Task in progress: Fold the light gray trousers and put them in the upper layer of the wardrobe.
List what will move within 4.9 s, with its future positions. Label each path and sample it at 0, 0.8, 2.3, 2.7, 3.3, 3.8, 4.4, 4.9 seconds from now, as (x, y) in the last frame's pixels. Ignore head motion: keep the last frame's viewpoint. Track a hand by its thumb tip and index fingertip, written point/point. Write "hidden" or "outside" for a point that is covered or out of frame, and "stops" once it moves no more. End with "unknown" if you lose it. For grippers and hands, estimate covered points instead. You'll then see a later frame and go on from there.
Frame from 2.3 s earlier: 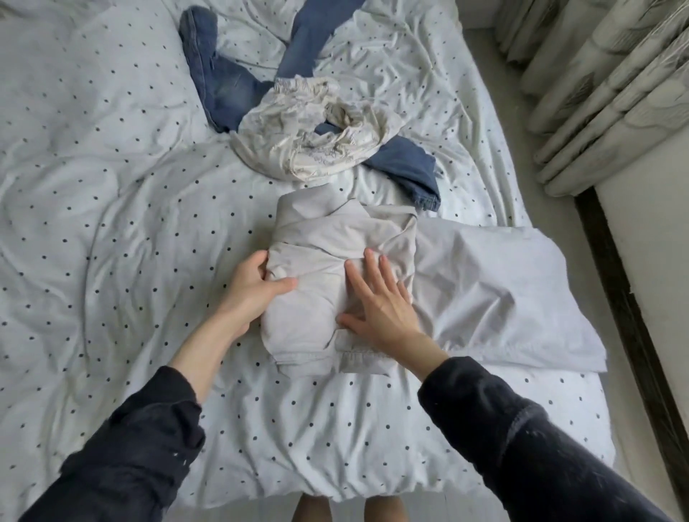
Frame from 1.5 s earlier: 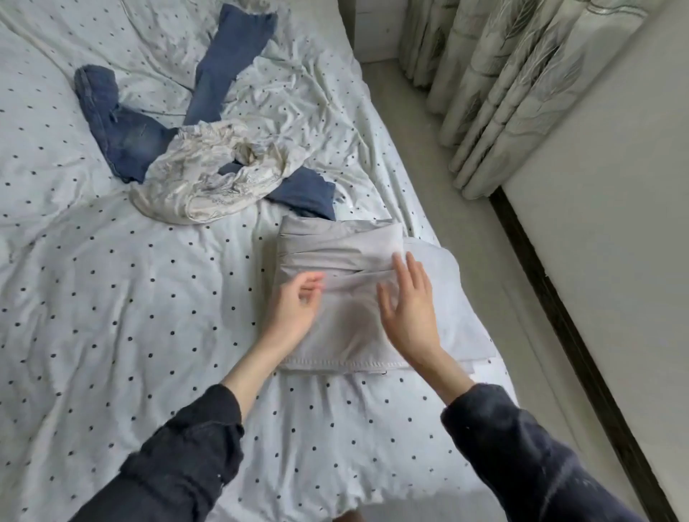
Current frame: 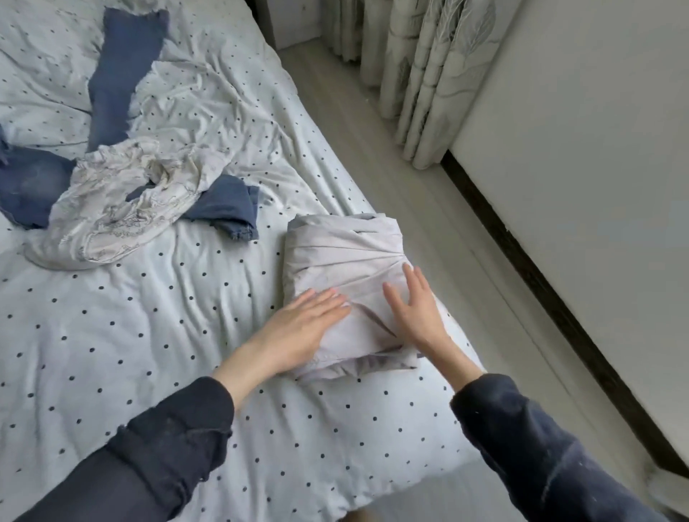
light gray trousers: (350, 288) (361, 294) (410, 418) outside hidden hidden hidden hidden
left hand: (311, 319)/(351, 300) (344, 313)/(348, 308) (344, 412)/(381, 403) outside unknown
right hand: (387, 283)/(404, 263) (371, 304)/(380, 279) (431, 477)/(433, 443) outside unknown

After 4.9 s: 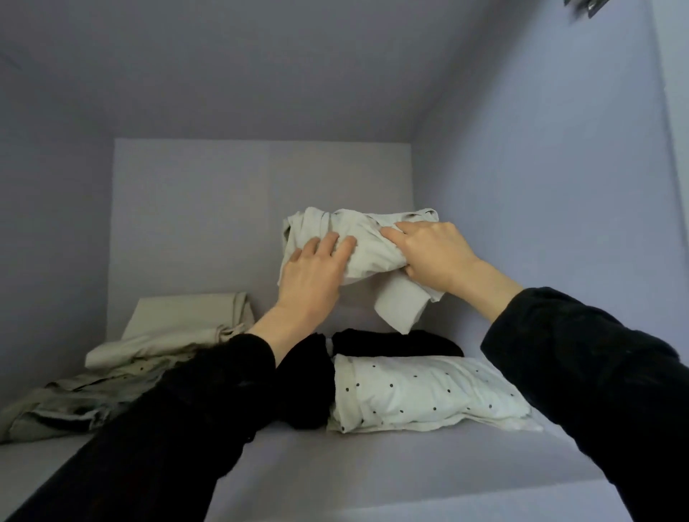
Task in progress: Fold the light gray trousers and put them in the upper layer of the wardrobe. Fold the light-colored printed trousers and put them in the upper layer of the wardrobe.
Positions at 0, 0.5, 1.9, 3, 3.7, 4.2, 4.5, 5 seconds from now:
light gray trousers: (366, 248) (377, 316) hidden hidden hidden hidden hidden hidden
left hand: (323, 274)/(345, 236) (354, 333)/(369, 309) unknown
right hand: (404, 250)/(381, 222) (402, 319)/(386, 310) unknown

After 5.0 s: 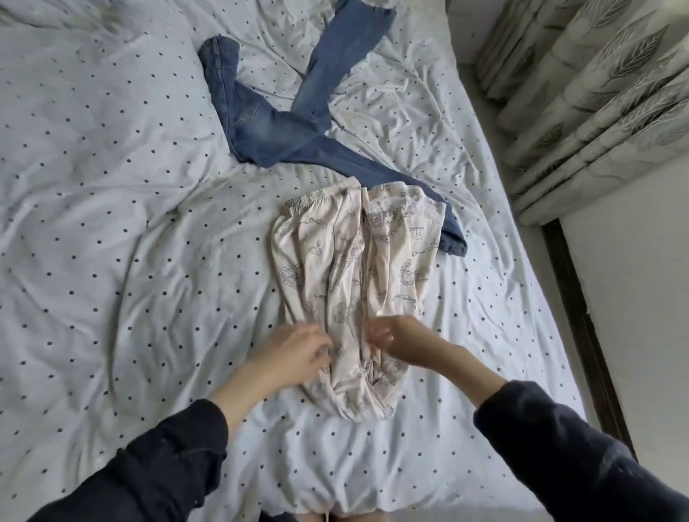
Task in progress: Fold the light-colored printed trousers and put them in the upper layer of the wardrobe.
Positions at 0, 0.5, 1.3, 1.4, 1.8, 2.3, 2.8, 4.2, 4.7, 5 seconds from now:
light-colored printed trousers: (353, 293) (350, 305) (351, 287) (351, 287) (354, 314) (351, 298) (341, 243) outside hidden hidden
left hand: (332, 350)/(337, 340) (296, 217)/(294, 183) (294, 190)/(314, 167) (306, 175)/(320, 153) (298, 248)/(313, 237) (205, 169)/(192, 181) (186, 96)/(131, 130) unknown
right hand: (369, 337)/(367, 338) (363, 196)/(355, 183) (371, 177)/(388, 168) (387, 161)/(398, 156) (400, 238)/(400, 240) (397, 237)/(420, 237) outside/(484, 39) unknown

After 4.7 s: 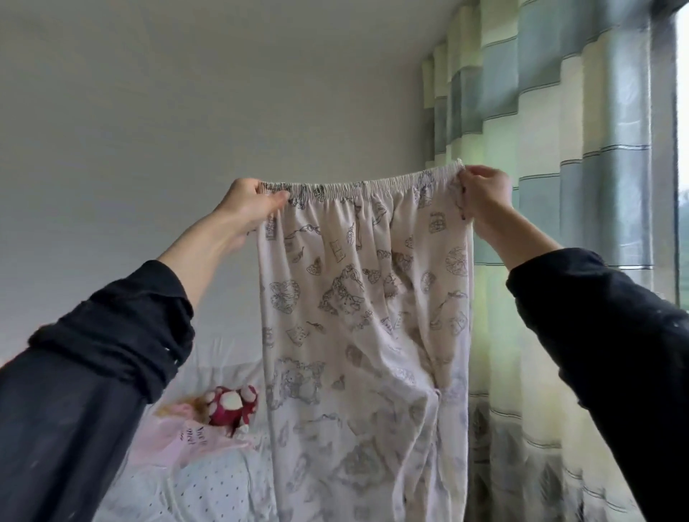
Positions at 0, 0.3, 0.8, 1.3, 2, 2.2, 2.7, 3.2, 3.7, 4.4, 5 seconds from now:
light-colored printed trousers: (366, 355) (361, 394) (341, 462) outside outside outside outside outside outside outside outside
left hand: (287, 192)/(275, 197) (284, 237)/(273, 232) (252, 319)/(257, 322) outside outside outside outside outside (282, 491)/(284, 459) (635, 357)/(607, 332) outside
right hand: (464, 171)/(454, 167) (445, 236)/(448, 246) (412, 321)/(411, 325) outside outside outside outside outside (353, 494)/(362, 484) outside outside

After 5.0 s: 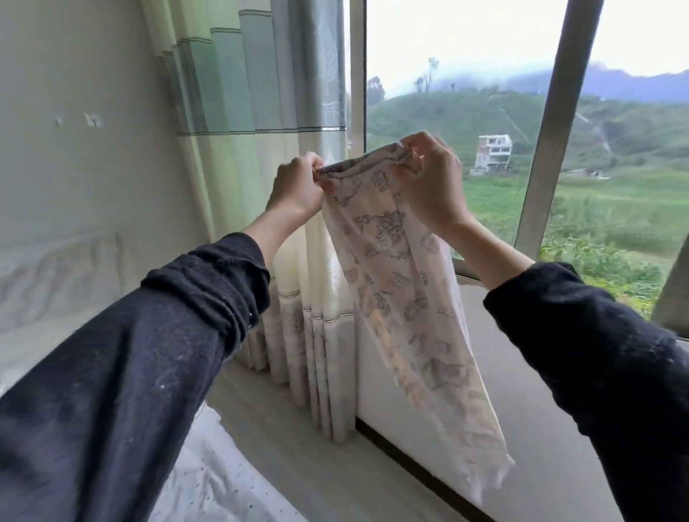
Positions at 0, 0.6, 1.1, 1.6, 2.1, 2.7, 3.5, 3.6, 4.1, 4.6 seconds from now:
light-colored printed trousers: (415, 307) outside outside outside outside outside outside outside outside outside
left hand: (320, 180)/(324, 174) (15, 467)/(13, 456) outside outside outside outside outside outside outside outside
right hand: (398, 158)/(399, 144) (30, 520)/(46, 486) unknown

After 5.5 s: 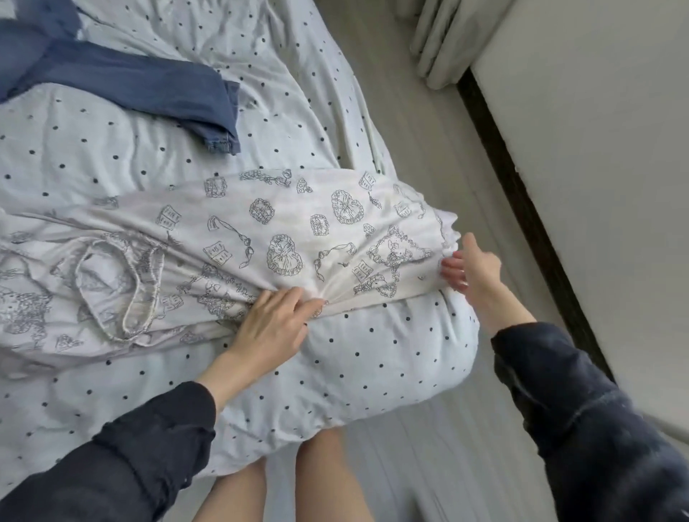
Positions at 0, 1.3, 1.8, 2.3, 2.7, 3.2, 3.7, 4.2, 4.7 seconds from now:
light-colored printed trousers: (237, 264) (230, 270) (189, 277) (213, 277) (281, 261) (294, 258) (334, 242) (367, 243) (301, 247)
left hand: (299, 321)/(319, 300) (121, 308)/(135, 274) (25, 292)/(24, 297) (81, 250)/(74, 234) (183, 260)/(182, 237) (180, 282)/(172, 256) (277, 215)/(271, 189) (321, 251)/(303, 241) (222, 251)/(215, 216)
right hand: (466, 237)/(451, 256) (216, 246)/(225, 240) (48, 292)/(75, 262) (181, 230)/(177, 236) (284, 256)/(288, 234) (214, 295)/(213, 247) (314, 219)/(296, 218) (346, 254)/(359, 221) (258, 268)/(274, 223)

